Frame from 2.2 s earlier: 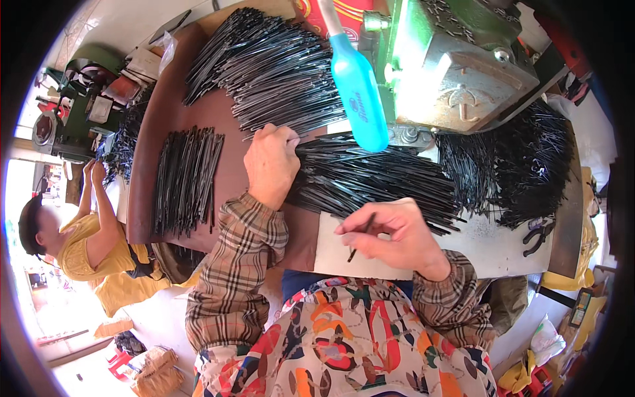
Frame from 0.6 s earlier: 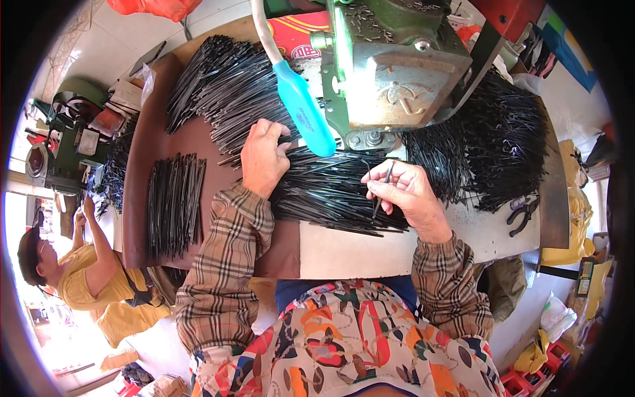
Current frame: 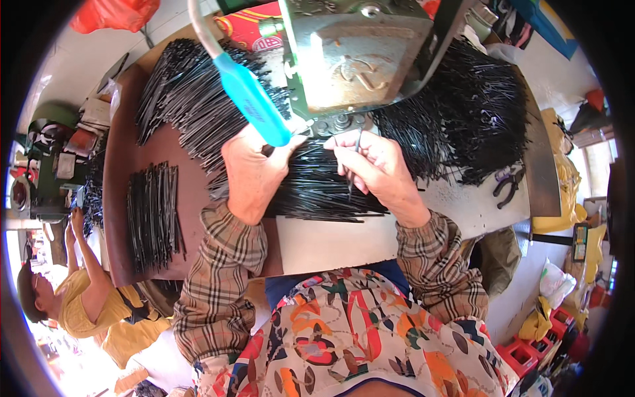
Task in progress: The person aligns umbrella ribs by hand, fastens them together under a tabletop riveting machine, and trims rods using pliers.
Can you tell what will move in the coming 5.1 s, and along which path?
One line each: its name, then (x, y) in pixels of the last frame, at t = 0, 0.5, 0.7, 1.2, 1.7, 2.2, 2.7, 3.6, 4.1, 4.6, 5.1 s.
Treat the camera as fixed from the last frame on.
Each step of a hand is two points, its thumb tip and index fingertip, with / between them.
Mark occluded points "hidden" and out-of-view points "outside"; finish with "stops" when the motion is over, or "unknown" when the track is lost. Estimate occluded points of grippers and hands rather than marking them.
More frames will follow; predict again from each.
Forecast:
black umbrella rib: (355, 159) (357, 155) (357, 156) (357, 154) (363, 146) (367, 141) (367, 143) (370, 126) (371, 122) (372, 115) (372, 116)
black umbrella rib: (298, 137) (320, 137) (322, 137) (324, 137) (323, 130) (330, 123) (335, 123) (329, 133) (329, 126) (332, 115) (332, 115)
left hand: (290, 140)/(285, 129) (322, 145)/(315, 133) (323, 145)/(317, 132) (325, 147)/(319, 134) (326, 139)/(322, 126) (323, 139)/(330, 120) (324, 142)/(331, 123) (318, 139)/(321, 135) (318, 131)/(322, 127) (325, 116)/(323, 122) (325, 114)/(318, 117)
right hand: (339, 152)/(329, 149) (344, 144)/(334, 142) (345, 144)/(334, 141) (346, 142)/(336, 138) (353, 130)/(340, 129) (356, 128)/(345, 129) (353, 128)/(346, 133) (369, 119)/(369, 121) (369, 115)/(367, 117) (376, 109)/(374, 110) (374, 110)/(372, 111)

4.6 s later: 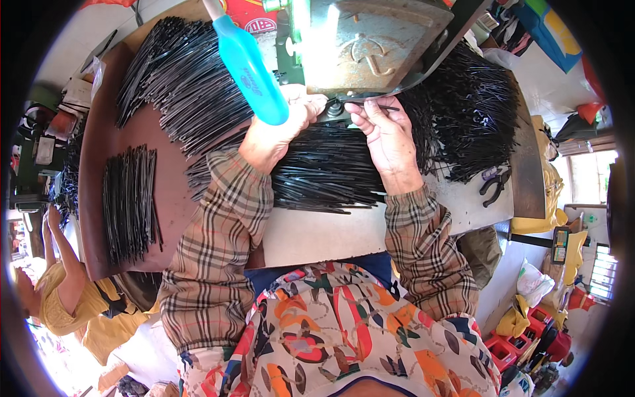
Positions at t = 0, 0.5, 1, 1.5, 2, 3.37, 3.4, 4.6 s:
black umbrella rib: (367, 105) (367, 106) (344, 146) (298, 225) (309, 200) (319, 179) stops
black umbrella rib: (328, 101) (328, 101) (313, 142) (288, 218) (301, 197) (315, 173) (314, 174) (313, 167)
left hand: (321, 102)/(318, 108) (320, 100)/(313, 103) (309, 123)/(306, 120) (277, 209)/(288, 201) (320, 162)/(315, 136) (334, 147)/(332, 119) (334, 146)/(333, 119) (327, 166)/(330, 156)
right hand: (372, 100)/(369, 101) (370, 101)/(367, 101) (389, 115)/(385, 114) (464, 114)/(464, 110) (465, 93)/(469, 86) (339, 129)/(334, 130) (339, 129)/(333, 130) (341, 111)/(337, 120)

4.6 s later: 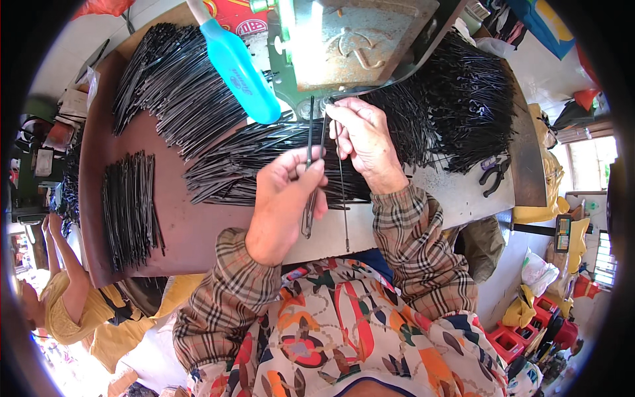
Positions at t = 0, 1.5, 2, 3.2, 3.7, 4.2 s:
black umbrella rib: (309, 164) (314, 155) (316, 153) hidden hidden hidden
left hand: (322, 163)/(325, 152) (328, 155)/(335, 151) (330, 152)/(338, 149) (275, 224)/(274, 217) (290, 223)/(286, 215) (304, 215)/(313, 207)
right hand: (334, 107)/(331, 116) (332, 113)/(326, 119) (331, 111)/(329, 117) (345, 218)/(350, 211) (348, 215)/(355, 209) (353, 210)/(362, 204)

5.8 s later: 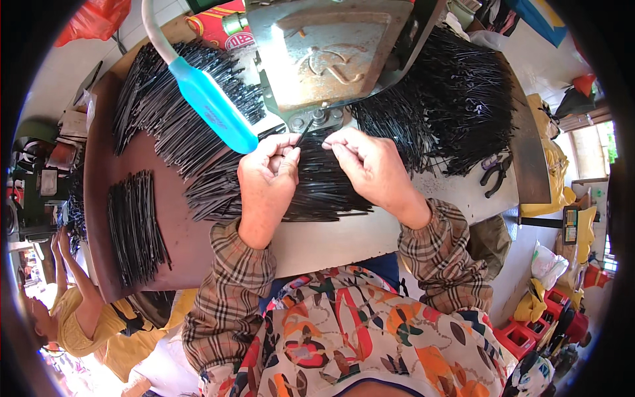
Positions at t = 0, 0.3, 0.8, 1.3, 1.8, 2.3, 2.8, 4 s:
black umbrella rib: (301, 138) (305, 143) (307, 138) (308, 124) (315, 119) (317, 137) (365, 177) (349, 182)
left hand: (298, 152)/(300, 142) (304, 155)/(309, 141) (302, 155)/(303, 136) (301, 132)/(307, 113) (299, 137)/(307, 120) (312, 135)/(311, 135) (343, 175)/(337, 165) (235, 134)/(236, 128)
right hand: (335, 149)/(330, 143) (330, 141)/(325, 132) (329, 135)/(324, 130) (330, 120)/(328, 118) (332, 120)/(329, 120) (325, 140)/(326, 143) (368, 174)/(363, 159) (340, 173)/(331, 171)

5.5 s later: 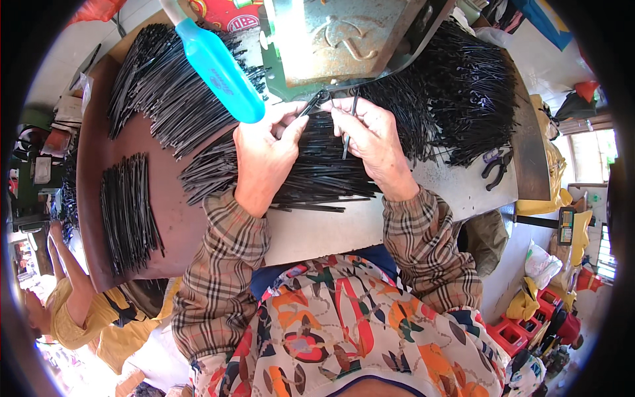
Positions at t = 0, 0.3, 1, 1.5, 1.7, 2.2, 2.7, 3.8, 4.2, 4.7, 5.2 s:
black umbrella rib: (350, 126) (351, 125) (354, 123) (354, 108) (356, 103) (358, 91) (361, 92) (317, 166) (296, 201) (305, 179) (304, 177)
black umbrella rib: (307, 109) (309, 108) (316, 101) (299, 116) (307, 113) (309, 93) (312, 93) (294, 165) (287, 195) (298, 173) (300, 172)
thin black wire rod: hidden hidden hidden hidden hidden hidden hidden hidden hidden (357, 178) (334, 179)
left hand: (304, 123)/(302, 105) (301, 116)/(306, 103) (299, 133)/(308, 113) (289, 121)/(290, 121) (301, 121)/(304, 121) (301, 102)/(304, 99) (300, 93)/(298, 103) (291, 203)/(305, 190) (303, 161)/(302, 134) (314, 135)/(311, 112) (316, 134)/(315, 111)
right hand: (335, 114)/(326, 112) (335, 111)/(327, 111) (339, 110)/(329, 110) (351, 98)/(348, 100) (351, 99)/(349, 99) (355, 87)/(352, 87) (358, 86)/(355, 86) (445, 168)/(447, 159) (444, 158)/(440, 152) (333, 125)/(329, 123) (324, 122)/(319, 122)

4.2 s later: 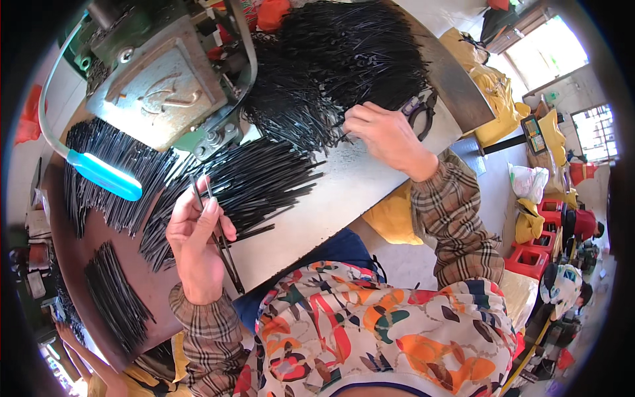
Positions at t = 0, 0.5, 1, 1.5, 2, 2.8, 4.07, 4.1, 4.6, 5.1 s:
black umbrella rib: (224, 238) (229, 214) (229, 213) (232, 204) (234, 197) (215, 207) (229, 190) (228, 189) (229, 195) hidden
black umbrella rib: (214, 236) (222, 212) (224, 210) (226, 201) (229, 194) (205, 199) (214, 189) (214, 190) (217, 188) hidden
thin black wire rod: hidden (273, 193) (255, 203) (258, 200) (263, 198) (249, 201) (241, 205) (241, 204) (249, 198) (239, 209)
left hand: (212, 202)/(208, 178) (219, 173)/(212, 154) (221, 171)/(215, 151) (223, 160)/(218, 140) (222, 152)/(217, 135) (214, 196)/(223, 192) (227, 186)/(229, 182) (226, 184)/(228, 181) (222, 178)/(229, 175) (220, 178)/(228, 177)
right hand: (358, 132)/(351, 129) (231, 156)/(230, 156) (224, 157)/(224, 159) (224, 146)/(222, 153) (221, 137)/(222, 143) (218, 137)/(222, 146) (219, 147)/(219, 155) (218, 145)/(218, 152) (217, 138)/(220, 146) (212, 143)/(212, 150)

